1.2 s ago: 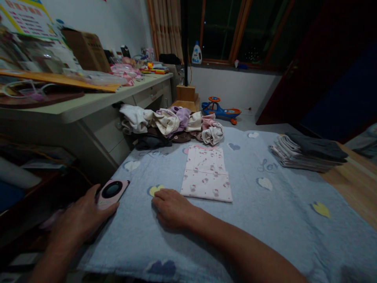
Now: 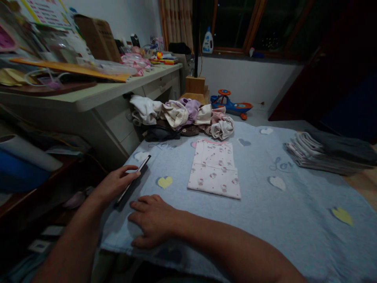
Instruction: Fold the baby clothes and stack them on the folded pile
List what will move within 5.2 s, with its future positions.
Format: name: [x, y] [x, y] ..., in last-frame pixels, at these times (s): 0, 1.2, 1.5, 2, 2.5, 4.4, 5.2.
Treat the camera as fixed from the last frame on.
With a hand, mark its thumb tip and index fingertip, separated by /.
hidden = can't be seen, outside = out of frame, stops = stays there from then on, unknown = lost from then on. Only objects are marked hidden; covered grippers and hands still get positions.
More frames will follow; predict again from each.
right hand: [131, 246]/[131, 220] [118, 258]/[119, 228] [115, 260]/[118, 230] [112, 257]/[115, 230] [113, 257]/[117, 231] [115, 251]/[116, 229] [128, 239]/[126, 225]

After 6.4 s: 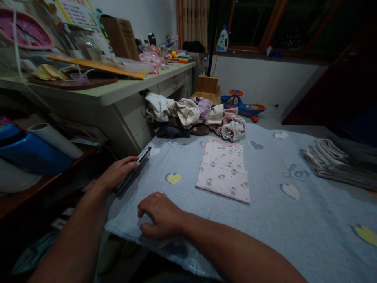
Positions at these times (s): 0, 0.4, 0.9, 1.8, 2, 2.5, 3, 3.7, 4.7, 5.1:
left hand: [140, 162]/[142, 161] [140, 163]/[142, 161] [141, 163]/[142, 161] [142, 164]/[142, 162] [143, 165]/[139, 161] [144, 170]/[137, 162] [145, 172]/[137, 164] [146, 173]/[137, 164] [203, 187]/[206, 174] [224, 192]/[224, 173]
right hand: [140, 231]/[139, 220] [140, 232]/[139, 222] [140, 232]/[138, 222] [136, 231]/[134, 220] [137, 231]/[136, 220] [138, 231]/[137, 221] [139, 231]/[138, 222] [139, 231]/[138, 222] [222, 183]/[218, 185] [226, 179]/[222, 167]

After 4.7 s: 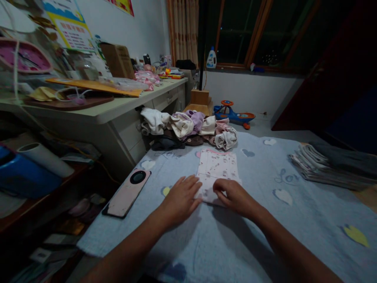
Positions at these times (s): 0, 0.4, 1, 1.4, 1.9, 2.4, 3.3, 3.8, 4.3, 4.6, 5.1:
left hand: [199, 198]/[201, 185] [220, 203]/[219, 183] [206, 204]/[216, 188] [201, 199]/[213, 186] [206, 182]/[208, 178] [207, 181]/[212, 177] [206, 181]/[209, 184] [210, 188]/[209, 179] [206, 179]/[207, 179] [202, 189]/[207, 186] [205, 178]/[206, 177]
right hand: [217, 193]/[214, 195] [221, 189]/[217, 177] [222, 206]/[220, 189] [229, 205]/[217, 192] [244, 196]/[234, 190] [234, 193]/[230, 180] [237, 194]/[231, 190] [236, 185]/[229, 182] [234, 190]/[229, 186] [236, 196]/[230, 190] [233, 187]/[226, 186]

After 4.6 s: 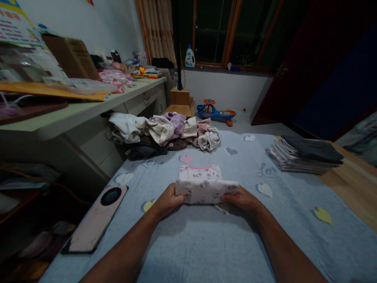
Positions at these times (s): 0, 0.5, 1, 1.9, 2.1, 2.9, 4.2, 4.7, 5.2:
pale pink printed baby shirt: [204, 186] [203, 188] [202, 186] [201, 184] [201, 184] [202, 184] [201, 183] [200, 184] [195, 184]
left hand: [187, 198]/[192, 193] [189, 186]/[191, 183] [185, 180]/[186, 178] [183, 178]/[181, 176] [182, 177]/[181, 175] [183, 183]/[183, 172] [200, 188]/[203, 176] [199, 186]/[198, 173] [186, 176]/[179, 167]
right hand: [221, 199]/[215, 193] [218, 191]/[212, 189] [219, 182]/[218, 178] [219, 180]/[221, 176] [221, 180]/[222, 174] [219, 181]/[223, 175] [202, 184]/[202, 173] [203, 185]/[206, 172] [206, 185]/[211, 172]

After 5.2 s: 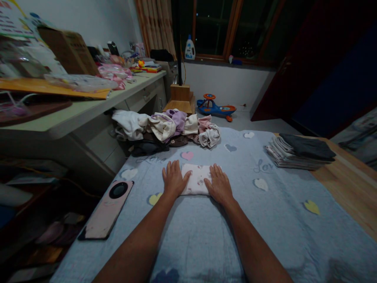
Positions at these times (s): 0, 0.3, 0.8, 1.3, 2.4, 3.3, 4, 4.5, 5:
pale pink printed baby shirt: [197, 179] [196, 179] [197, 179] [199, 179] [209, 168] [205, 180] stops
left hand: [188, 172]/[181, 163] [189, 171]/[180, 169] [189, 172]/[185, 171] [194, 173]/[191, 169] [193, 169]/[191, 164] [193, 172]/[182, 161] [194, 176]/[192, 163] [205, 183]/[198, 167] [213, 202]/[210, 181]
right hand: [207, 180]/[211, 168] [199, 180]/[202, 166] [195, 182]/[198, 168] [196, 182]/[197, 170] [208, 168]/[207, 160] [225, 174]/[227, 170] [226, 177]/[225, 171] [209, 180]/[216, 167] [209, 178]/[213, 167]

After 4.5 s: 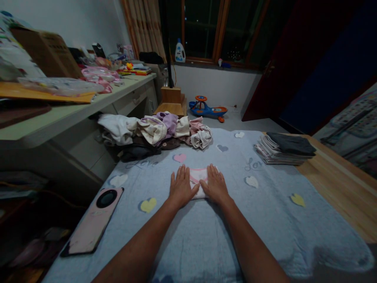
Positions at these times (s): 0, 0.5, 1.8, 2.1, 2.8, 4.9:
pale pink printed baby shirt: [199, 182] [199, 181] [198, 182] [198, 182] [225, 166] [289, 140]
left hand: [198, 184]/[190, 169] [205, 203]/[202, 182] [186, 184]/[179, 181] [186, 184]/[182, 174] [219, 164]/[217, 158] [282, 141]/[271, 126]
right hand: [202, 181]/[208, 168] [201, 179]/[206, 168] [212, 179]/[220, 179] [213, 178]/[216, 177] [240, 164]/[237, 161] [302, 141]/[304, 140]

